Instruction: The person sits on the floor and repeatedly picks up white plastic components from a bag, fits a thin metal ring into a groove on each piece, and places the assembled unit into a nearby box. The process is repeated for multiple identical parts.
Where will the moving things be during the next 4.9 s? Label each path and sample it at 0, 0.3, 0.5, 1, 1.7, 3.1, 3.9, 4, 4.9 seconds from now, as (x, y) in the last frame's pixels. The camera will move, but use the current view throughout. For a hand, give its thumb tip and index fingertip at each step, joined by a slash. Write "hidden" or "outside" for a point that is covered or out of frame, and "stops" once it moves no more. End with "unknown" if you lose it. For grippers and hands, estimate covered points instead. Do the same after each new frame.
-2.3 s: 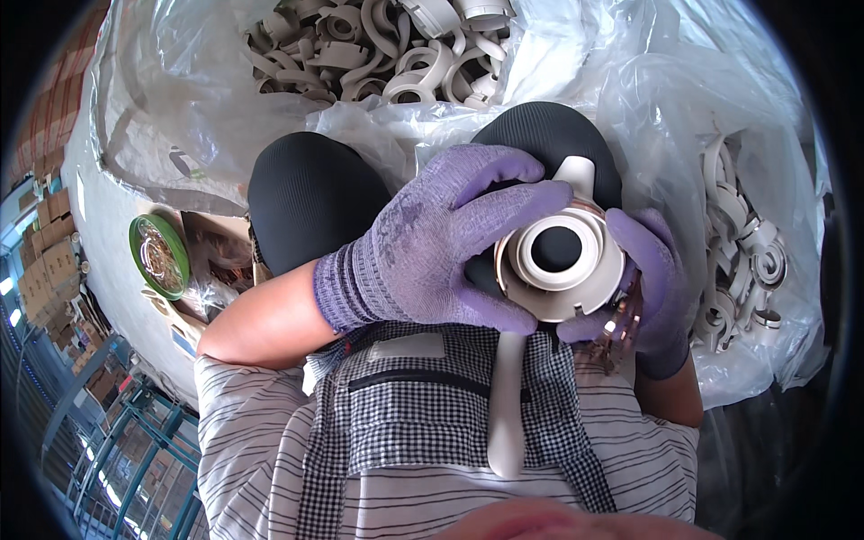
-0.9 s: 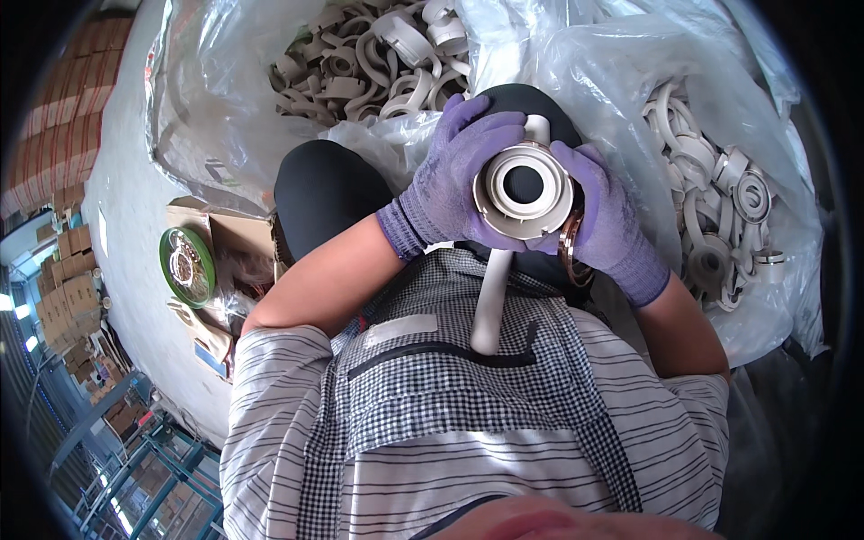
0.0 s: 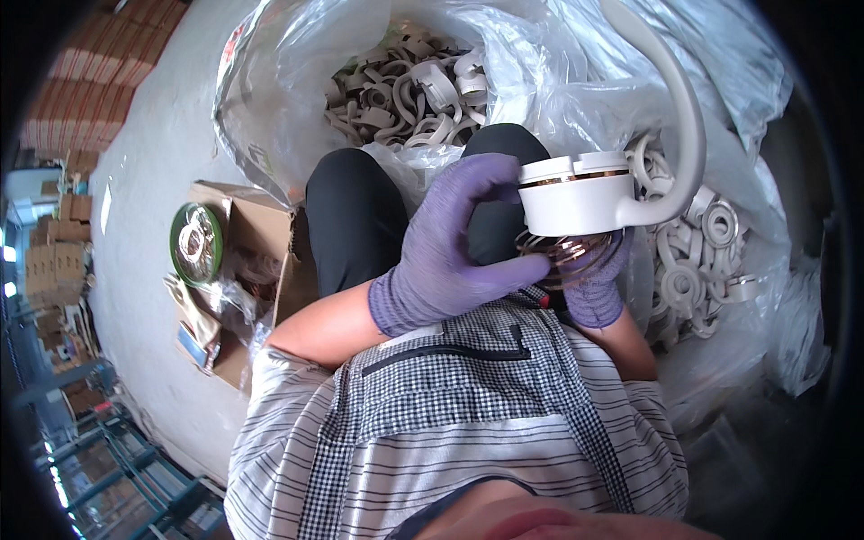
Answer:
white plastic collar with handle and copper trim: (581, 200) (581, 200) (578, 198) (676, 216) hidden hidden hidden hidden hidden
white plastic collar with handle: hidden hidden hidden hidden hidden (470, 94) (531, 203) (532, 201) (560, 216)
bunch of copper rings: (570, 254) (583, 275) (588, 272) (655, 282) (710, 283) (551, 252) (607, 241) (604, 236) (598, 272)
left hand: (534, 262)/(509, 157) (548, 249)/(527, 190) (547, 246)/(513, 193) (503, 248)/(493, 181) (440, 185)/(428, 150) (479, 125)/(480, 130) (526, 244)/(507, 152) (531, 248)/(510, 147) (513, 179)/(520, 187)
right hand: (594, 212)/(577, 171) (528, 224)/(512, 184) (537, 213)/(523, 183) (658, 243)/(670, 228) (715, 257)/(723, 259) (535, 209)/(589, 143) (633, 186)/(616, 160) (625, 182)/(616, 152) (594, 215)/(594, 172)

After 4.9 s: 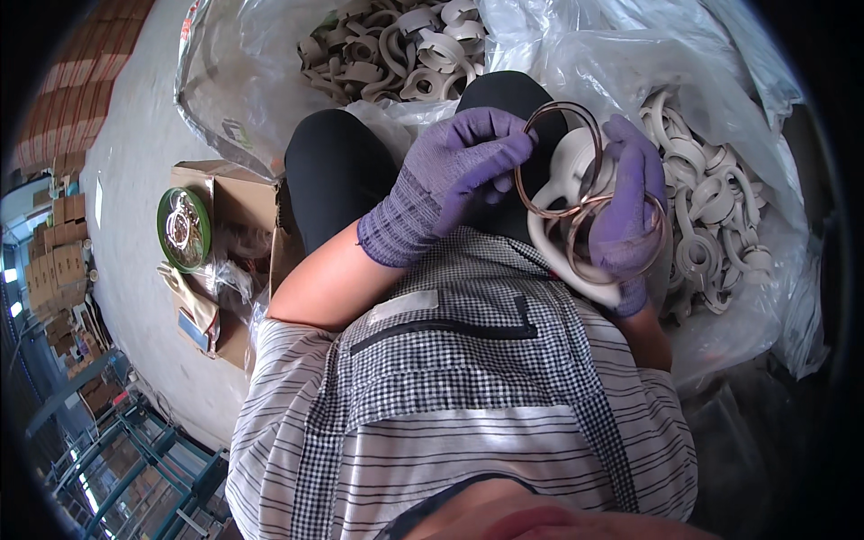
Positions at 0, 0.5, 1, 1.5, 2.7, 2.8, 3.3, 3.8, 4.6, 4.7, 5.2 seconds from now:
white plastic collar with handle: (574, 175) (522, 165) (516, 169) (522, 160) (527, 164) (527, 163) (528, 167) (530, 172) (526, 176) (525, 174) (524, 168)
bunch of copper rings: (614, 238) (576, 224) (617, 250) (624, 227) (725, 278) (730, 272) (709, 274) (675, 302) (652, 307) stops
thin copper ring: (558, 159) (490, 133) (518, 149) (524, 144) (547, 169) (552, 175) (558, 182) (562, 174) (584, 177) (586, 176) (591, 174)
left hand: (522, 136)/(529, 143) (427, 128)/(447, 131) (460, 139)/(481, 159) (465, 137)/(492, 154) (475, 173)/(501, 191) (477, 180)/(504, 198) (475, 173)/(501, 191) (479, 161)/(507, 180) (419, 156)/(531, 158) (424, 162)/(535, 161) (460, 166)/(536, 149)
right hand: (611, 176)/(610, 129) (579, 138)/(546, 121) (610, 152)/(587, 130) (651, 131)/(595, 110) (760, 218)/(746, 220) (766, 217)/(760, 208) (744, 202)/(732, 238) (682, 230)/(659, 203) (635, 237)/(640, 215) (638, 242)/(643, 215) (654, 241)/(640, 233)

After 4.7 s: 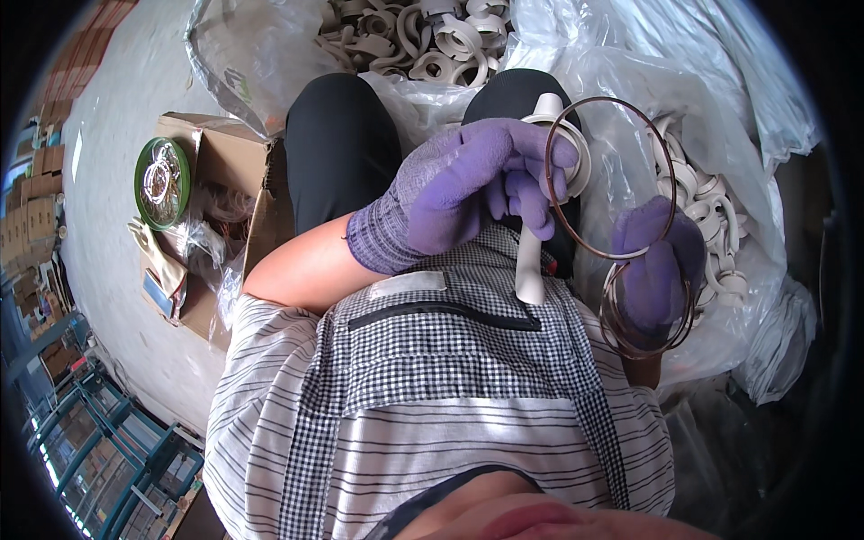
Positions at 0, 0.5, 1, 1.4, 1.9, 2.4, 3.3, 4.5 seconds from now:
bunch of copper rings: (648, 308) (646, 305) (661, 309) (664, 311) (666, 306) (655, 309) (660, 283) (615, 269)
thin copper ring: (610, 177) (615, 177) (627, 183) (628, 189) (616, 205) (609, 201) (593, 167) (567, 193)
left hand: (475, 130)/(564, 155) (507, 142)/(568, 143) (516, 180)/(571, 137) (518, 179)/(573, 141) (521, 178)/(578, 146) (527, 194)/(572, 177) (526, 160)/(551, 144) (524, 158)/(533, 145)
right hand: (642, 247)/(650, 223) (658, 247)/(644, 239) (680, 249)/(663, 242) (693, 249)/(681, 242) (687, 238)/(656, 256) (670, 256)/(650, 244) (658, 208)/(634, 188) (615, 217)/(611, 187)

